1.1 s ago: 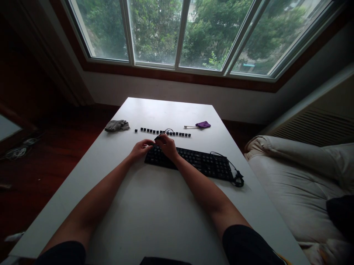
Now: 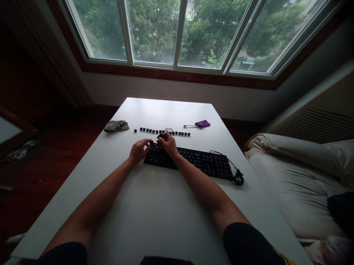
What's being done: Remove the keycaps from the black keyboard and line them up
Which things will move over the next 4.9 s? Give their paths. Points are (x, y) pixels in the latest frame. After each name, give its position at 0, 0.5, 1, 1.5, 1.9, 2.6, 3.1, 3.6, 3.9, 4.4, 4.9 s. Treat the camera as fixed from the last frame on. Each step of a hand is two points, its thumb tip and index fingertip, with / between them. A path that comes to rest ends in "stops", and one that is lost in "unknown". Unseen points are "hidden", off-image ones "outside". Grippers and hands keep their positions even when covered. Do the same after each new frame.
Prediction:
black keycap: (150, 143) (143, 138) (137, 132) stops
left hand: (150, 146)/(153, 142) (143, 140)/(143, 135) (139, 133)/(138, 131) (140, 131)/(140, 130) (141, 132)/(140, 130) (136, 132)/(137, 130) (136, 133)/(137, 130) (137, 135)/(138, 132) (148, 143)/(151, 143) (152, 145)/(155, 144) (155, 147)/(158, 146)

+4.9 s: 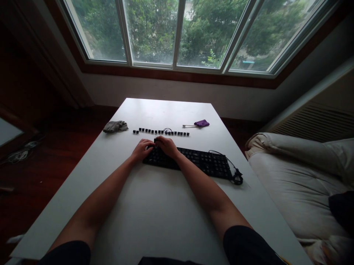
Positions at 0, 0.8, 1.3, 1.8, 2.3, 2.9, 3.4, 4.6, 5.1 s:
wire keycap puller with black handle: (156, 140) (159, 136) (160, 135) (164, 134) (163, 134) (164, 133) (164, 134) (161, 135) (161, 141)
black keycap: hidden (154, 144) (154, 143) (145, 140) (138, 137) (141, 132) stops
left hand: (153, 147)/(156, 146) (153, 147)/(155, 143) (153, 146)/(155, 142) (145, 139)/(145, 135) (141, 137)/(141, 135) (142, 134)/(143, 131) (142, 133)/(142, 130) (150, 143)/(153, 143) (151, 144)/(153, 143)
right hand: (156, 143)/(155, 142) (159, 137)/(160, 136) (160, 135)/(162, 135) (163, 133)/(165, 134) (163, 134)/(165, 134) (163, 134)/(165, 134) (163, 134)/(165, 134) (160, 138)/(160, 138) (161, 146)/(159, 145)

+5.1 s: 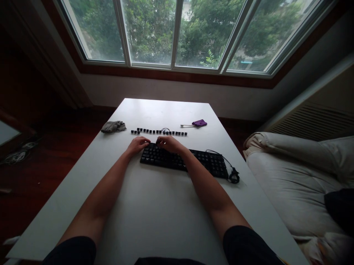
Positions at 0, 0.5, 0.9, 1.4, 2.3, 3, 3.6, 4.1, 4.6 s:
wire keycap puller with black handle: (158, 141) (158, 139) (162, 135) stops
left hand: (149, 144)/(151, 142) (152, 146)/(155, 143) (157, 145)/(158, 141) (155, 143)/(156, 141) (155, 147)/(154, 145) (153, 143)/(154, 143) (153, 142)/(154, 144) (152, 142)/(154, 143) (154, 145)/(155, 144)
right hand: (158, 145)/(156, 145) (158, 142)/(157, 140) (161, 136)/(162, 135) (161, 136)/(162, 137) (157, 138)/(158, 138) (158, 136)/(160, 138) stops

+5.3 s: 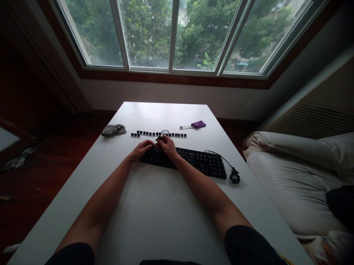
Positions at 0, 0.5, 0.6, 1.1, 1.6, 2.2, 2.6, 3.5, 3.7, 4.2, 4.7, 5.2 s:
black keycap: hidden hidden hidden (154, 144) (151, 141) (137, 137) (141, 135) stops
left hand: (153, 146)/(155, 146) (152, 147)/(155, 140) (152, 147)/(155, 141) (154, 147)/(155, 143) (151, 143)/(151, 140) (138, 137)/(139, 135) (142, 136)/(144, 136) (143, 136)/(144, 134) (142, 137)/(144, 135) (141, 136)/(143, 134) (141, 136)/(143, 132) (140, 137)/(141, 132)

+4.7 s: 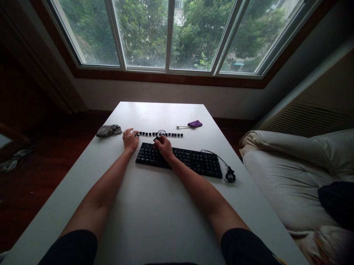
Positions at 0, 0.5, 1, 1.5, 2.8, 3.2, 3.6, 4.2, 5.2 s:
left hand: (136, 136)/(138, 133) (135, 137)/(136, 133) (135, 137)/(136, 133) (135, 137)/(137, 133) (144, 142)/(147, 141) stops

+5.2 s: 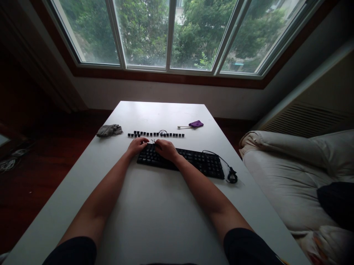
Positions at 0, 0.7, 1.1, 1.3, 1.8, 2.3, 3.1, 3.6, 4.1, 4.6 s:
wire keycap puller with black handle: (156, 144) (158, 142) (161, 137) stops
black keycap: hidden hidden hidden hidden hidden hidden (157, 146) (155, 144) (155, 144) (142, 138)
left hand: (147, 144)/(149, 142) (146, 143)/(149, 142) (146, 143)/(149, 143) (145, 144)/(149, 144) (154, 145)/(156, 143) (155, 146)/(156, 145) (155, 146)/(156, 145) (155, 147)/(157, 142) (155, 147)/(156, 145) (144, 138)/(144, 136)
right hand: (157, 147)/(156, 146) (158, 145)/(158, 145) (159, 141)/(160, 142) (161, 139)/(163, 139) (160, 139)/(162, 139) (160, 138)/(162, 139) (159, 140)/(161, 141) (160, 139)/(162, 139) stops

